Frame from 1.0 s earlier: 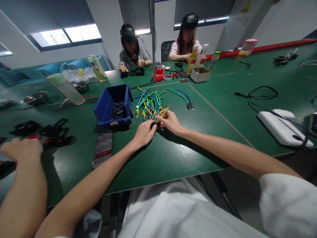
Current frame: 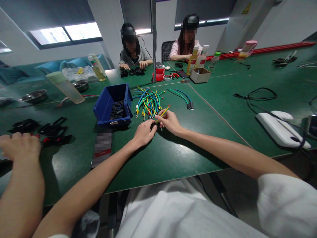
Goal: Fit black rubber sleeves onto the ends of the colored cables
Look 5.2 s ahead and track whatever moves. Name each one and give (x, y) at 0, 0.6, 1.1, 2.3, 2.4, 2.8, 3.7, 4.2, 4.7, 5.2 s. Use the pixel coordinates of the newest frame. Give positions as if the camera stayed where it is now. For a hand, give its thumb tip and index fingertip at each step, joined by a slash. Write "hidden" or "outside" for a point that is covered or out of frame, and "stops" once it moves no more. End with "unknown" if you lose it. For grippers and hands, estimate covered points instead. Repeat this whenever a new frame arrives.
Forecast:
yellow-green cable with red tip: (163, 114) (165, 113) (168, 115) (168, 115) (168, 115) (168, 115) (168, 115) (168, 115) (170, 114) (170, 112)
black rubber sleeve: (154, 124) (153, 122) (155, 122) (156, 121) (156, 120) (157, 121) (158, 121) (158, 121) (159, 121) (161, 121)
left hand: (156, 126)/(157, 126) (154, 123)/(157, 122) (154, 125)/(158, 119) (154, 126)/(159, 118) (154, 126)/(159, 118) (155, 126)/(160, 119) (156, 125)/(161, 119) (157, 126)/(161, 120) (159, 127)/(161, 121) (158, 128)/(158, 122)
right hand: (155, 117)/(159, 116) (157, 116)/(162, 113) (165, 114)/(169, 113) (166, 112)/(170, 112) (166, 112)/(170, 112) (166, 111)/(170, 112) (167, 109)/(170, 113) (167, 109)/(170, 113) (161, 120)/(165, 114) (162, 118)/(165, 113)

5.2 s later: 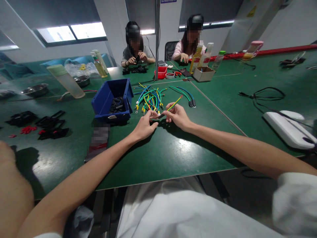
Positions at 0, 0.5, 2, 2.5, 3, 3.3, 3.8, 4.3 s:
yellow-green cable with red tip: (171, 107) (178, 99) (194, 85) (191, 89) (187, 91) stops
black rubber sleeve: (161, 116) (168, 108) (193, 99) hidden hidden hidden hidden hidden
dark smartphone: (98, 143) (98, 143) (98, 143) (98, 143) (98, 143) (84, 145) hidden hidden
left hand: (158, 123)/(158, 117) (156, 125)/(157, 123) unknown
right hand: (163, 112)/(166, 108) (170, 105)/(173, 95) (190, 92)/(191, 93) (192, 97)/(192, 97) stops

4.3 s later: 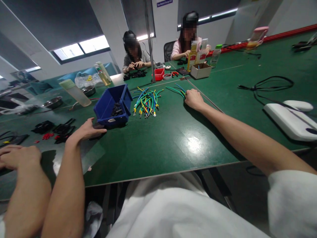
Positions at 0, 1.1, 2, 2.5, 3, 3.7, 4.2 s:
green-yellow cable with ring terminal: hidden hidden (154, 99) (154, 100) (147, 93) (170, 96) (179, 90)
right hand: (187, 97)/(187, 97) (184, 96)/(185, 95) (154, 103)/(159, 105) (153, 102)/(156, 107) (148, 103)/(155, 107) (158, 109)/(161, 110) (162, 105)/(165, 105)

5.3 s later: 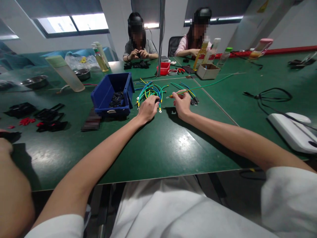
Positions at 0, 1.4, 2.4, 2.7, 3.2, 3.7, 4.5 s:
green-yellow cable with ring terminal: (198, 87) (197, 92) (194, 89) (194, 91) (193, 91) (193, 91) (189, 93)
right hand: (173, 92)/(176, 94) (170, 92)/(174, 96) (168, 93)/(172, 96) (169, 93)/(174, 95) (166, 94)/(172, 96) (165, 95)/(172, 96) (165, 97)/(171, 98)

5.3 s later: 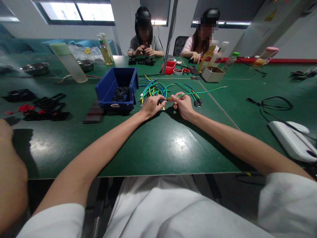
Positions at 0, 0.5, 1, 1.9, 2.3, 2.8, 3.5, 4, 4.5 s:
green-yellow cable with ring terminal: (196, 93) (195, 94) (193, 96) (194, 95) (194, 95) (195, 97) (197, 101) stops
left hand: (165, 103)/(165, 101) (165, 103)/(165, 100) (166, 104)/(165, 100) (166, 104)/(166, 102) (166, 103)/(166, 102) (165, 107)/(166, 106) stops
right hand: (171, 96)/(176, 97) (171, 97)/(175, 97) (169, 98)/(174, 99) (168, 100)/(171, 101) (168, 100)/(170, 100) (165, 103)/(167, 103) (168, 104)/(173, 104) stops

